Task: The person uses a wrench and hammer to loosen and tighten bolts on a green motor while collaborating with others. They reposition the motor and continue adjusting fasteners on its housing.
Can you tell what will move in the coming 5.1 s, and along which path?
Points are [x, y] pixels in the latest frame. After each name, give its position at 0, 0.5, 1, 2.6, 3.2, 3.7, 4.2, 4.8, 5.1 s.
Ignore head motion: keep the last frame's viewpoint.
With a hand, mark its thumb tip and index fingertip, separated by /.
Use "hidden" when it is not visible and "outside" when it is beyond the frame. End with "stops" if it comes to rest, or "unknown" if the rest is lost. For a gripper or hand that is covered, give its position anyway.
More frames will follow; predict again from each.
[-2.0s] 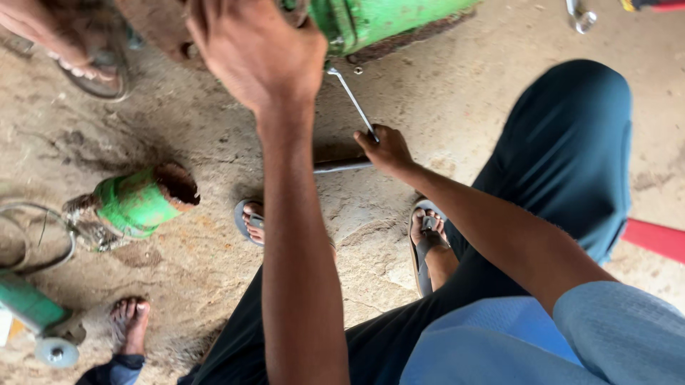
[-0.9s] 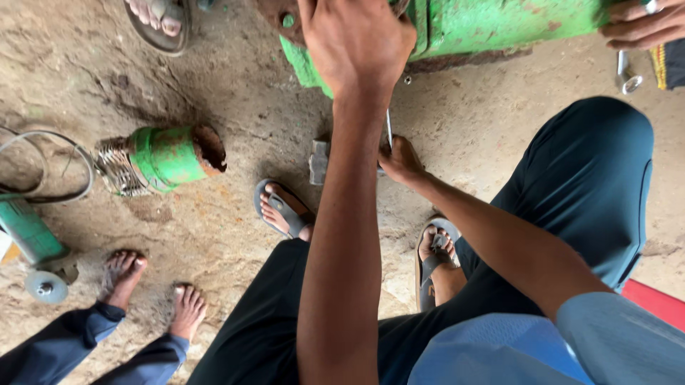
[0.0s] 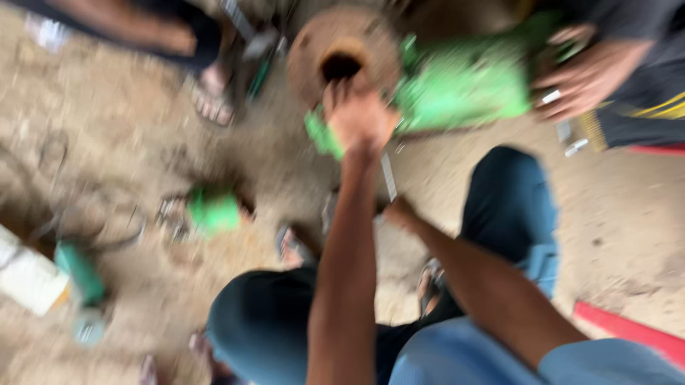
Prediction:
long silver wrench: [389, 178] [391, 177] [399, 174] hidden hidden hidden hidden [393, 166] [407, 168]
green pump motor with rusty flange: [433, 86] [432, 92] [429, 104] [416, 96] [327, 102] [328, 89] [427, 83] [428, 88] [429, 101]
left hand: [385, 104]/[364, 76] [370, 107]/[364, 87] [365, 107]/[359, 80] [379, 68]/[360, 48] [320, 133]/[302, 118] [339, 104]/[322, 85] [376, 87]/[364, 61] [373, 81]/[366, 64] [373, 74]/[361, 55]
right hand: [377, 206]/[385, 206] [378, 197]/[388, 199] [386, 200]/[397, 204] [358, 177]/[367, 181] [339, 99]/[351, 104] [333, 83]/[347, 90] [364, 185]/[374, 197] [371, 187]/[379, 198] [394, 186]/[405, 188]

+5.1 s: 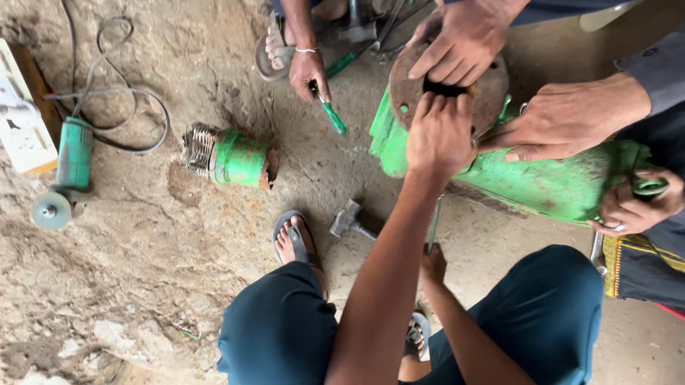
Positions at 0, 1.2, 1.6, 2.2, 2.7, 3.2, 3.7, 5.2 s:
small sledgehammer with dark metal handle: [358, 226] [375, 243] [353, 228] [421, 204] [407, 171] [361, 161] [397, 164] [406, 164]
green pump motor with rusty flange: [503, 171] [527, 185] [501, 162] [469, 133] stops
left hand: [461, 120]/[461, 98] [470, 125]/[441, 114] unknown
right hand: [414, 233]/[422, 241] [379, 253]/[392, 233] [377, 268]/[383, 260] [440, 225]/[458, 218] [440, 182]/[461, 188] [412, 181]/[440, 169] [451, 176]/[476, 153] [474, 170]/[486, 146]

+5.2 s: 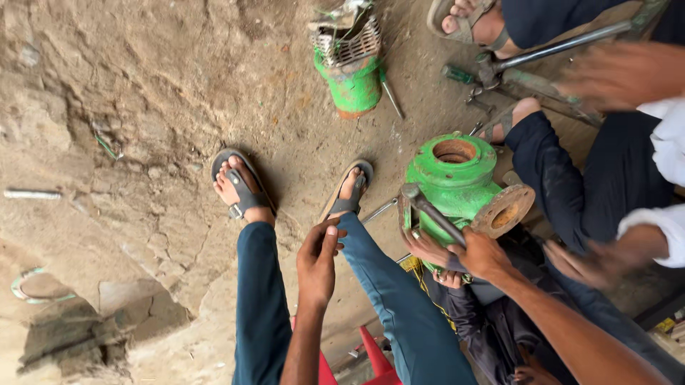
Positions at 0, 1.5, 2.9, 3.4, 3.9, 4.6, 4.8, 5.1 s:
small sledgehammer with dark metal handle: [435, 215] [431, 116] hidden [370, 199] hidden hidden hidden [437, 228]
left hand: [332, 228]/[338, 220] [246, 254]/[262, 233] [263, 239]/[277, 217] [248, 245]/[264, 221] [273, 234]/[286, 213] [286, 221]/[297, 204] [288, 223]/[299, 206] [279, 236]/[292, 215]
right hand: [450, 246]/[464, 240] [412, 144]/[436, 125] [396, 128]/[446, 78] [409, 228]/[407, 207] [503, 72]/[505, 67] [530, 73]/[572, 41] [493, 101]/[558, 48] [450, 243]/[456, 225]

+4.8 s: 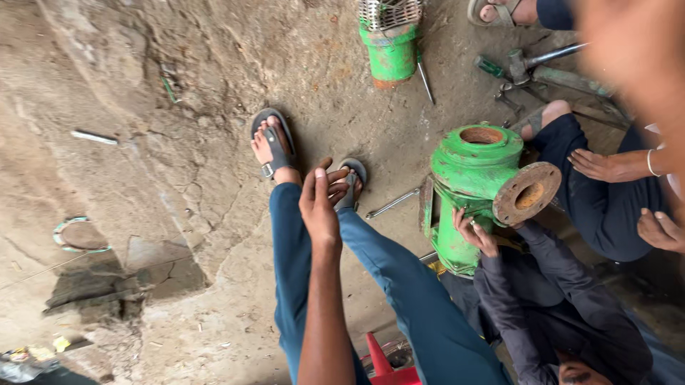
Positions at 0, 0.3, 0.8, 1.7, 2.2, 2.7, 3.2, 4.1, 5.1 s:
small sledgehammer with dark metal handle: hidden [460, 214] [476, 56] [504, 44] [421, 72] [479, 148] [453, 50] [372, 207] [341, 277]
left hand: [319, 171]/[329, 160] [310, 177]/[323, 166] [281, 189]/[296, 176] [284, 188]/[300, 173] [280, 188]/[298, 172] [285, 187]/[302, 172] [284, 189]/[300, 174] [247, 208]/[262, 195] [429, 186]/[413, 181]
right hand: [522, 37]/outside [471, 229]/[478, 212] [454, 96]/[476, 86] [471, 86]/[494, 66] [444, 140]/[457, 122] [480, 179]/[500, 154] [444, 97]/[461, 79] [378, 255]/[382, 242] [340, 298]/[337, 305]

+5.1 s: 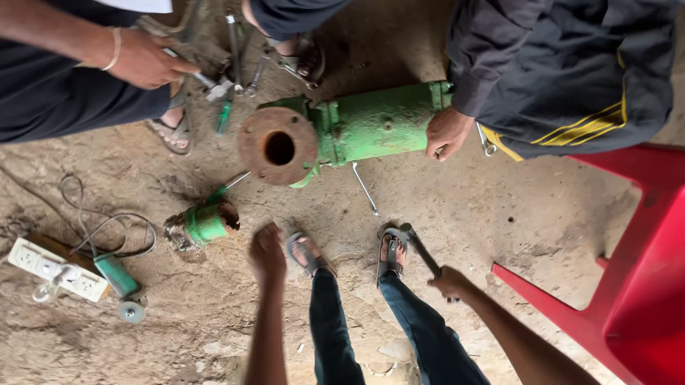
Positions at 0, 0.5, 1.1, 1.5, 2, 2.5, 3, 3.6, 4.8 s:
small sledgehammer with dark metal handle: [423, 252] [424, 197] [457, 187] stops
green pump motor with rusty flange: [348, 130] [351, 136] [358, 134] [359, 151] [356, 161] [342, 181] [345, 155] [355, 143] [356, 152]
left hand: [270, 225]/[275, 227] [270, 123]/[247, 114] [274, 130]/[253, 124] [271, 140]/[254, 134] [279, 146]/[262, 145] [277, 150]/[260, 147] [272, 139]/[252, 138] [282, 115]/[269, 133] [267, 168]/[267, 177]
right hand: [421, 280]/[436, 279] [450, 236]/[453, 216] [391, 194]/[392, 186] [367, 123]/[376, 113] [372, 134]/[383, 128] [381, 149]/[382, 155] [365, 133]/[374, 122] [431, 140]/[443, 128] [436, 178]/[439, 163]

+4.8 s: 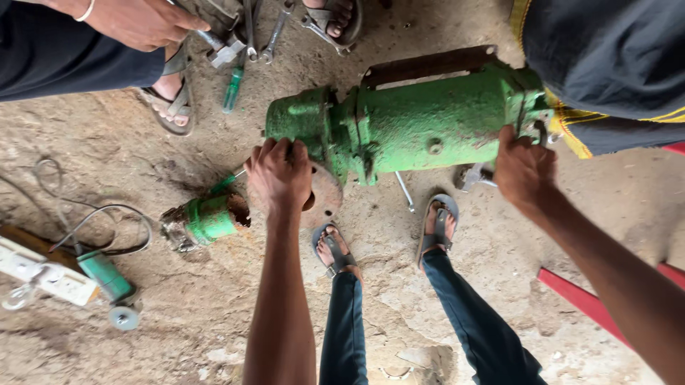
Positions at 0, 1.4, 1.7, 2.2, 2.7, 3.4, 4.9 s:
green pump motor with rusty flange: [396, 128] [398, 145] [406, 147] [403, 172] [415, 217] [403, 215] [412, 202]
left hand: [294, 144]/[293, 156] [293, 192]/[256, 215] [293, 191]/[292, 209] [289, 235]/[303, 229] [314, 289]/[313, 277] [325, 286]/[322, 290] [325, 192]/[302, 191]
right hand: [506, 162]/[513, 142] [494, 187]/[512, 168] [495, 189]/[515, 173] [480, 225]/[504, 225] [463, 247]/[468, 243] [452, 210]/[450, 204] [380, 203]/[377, 198]

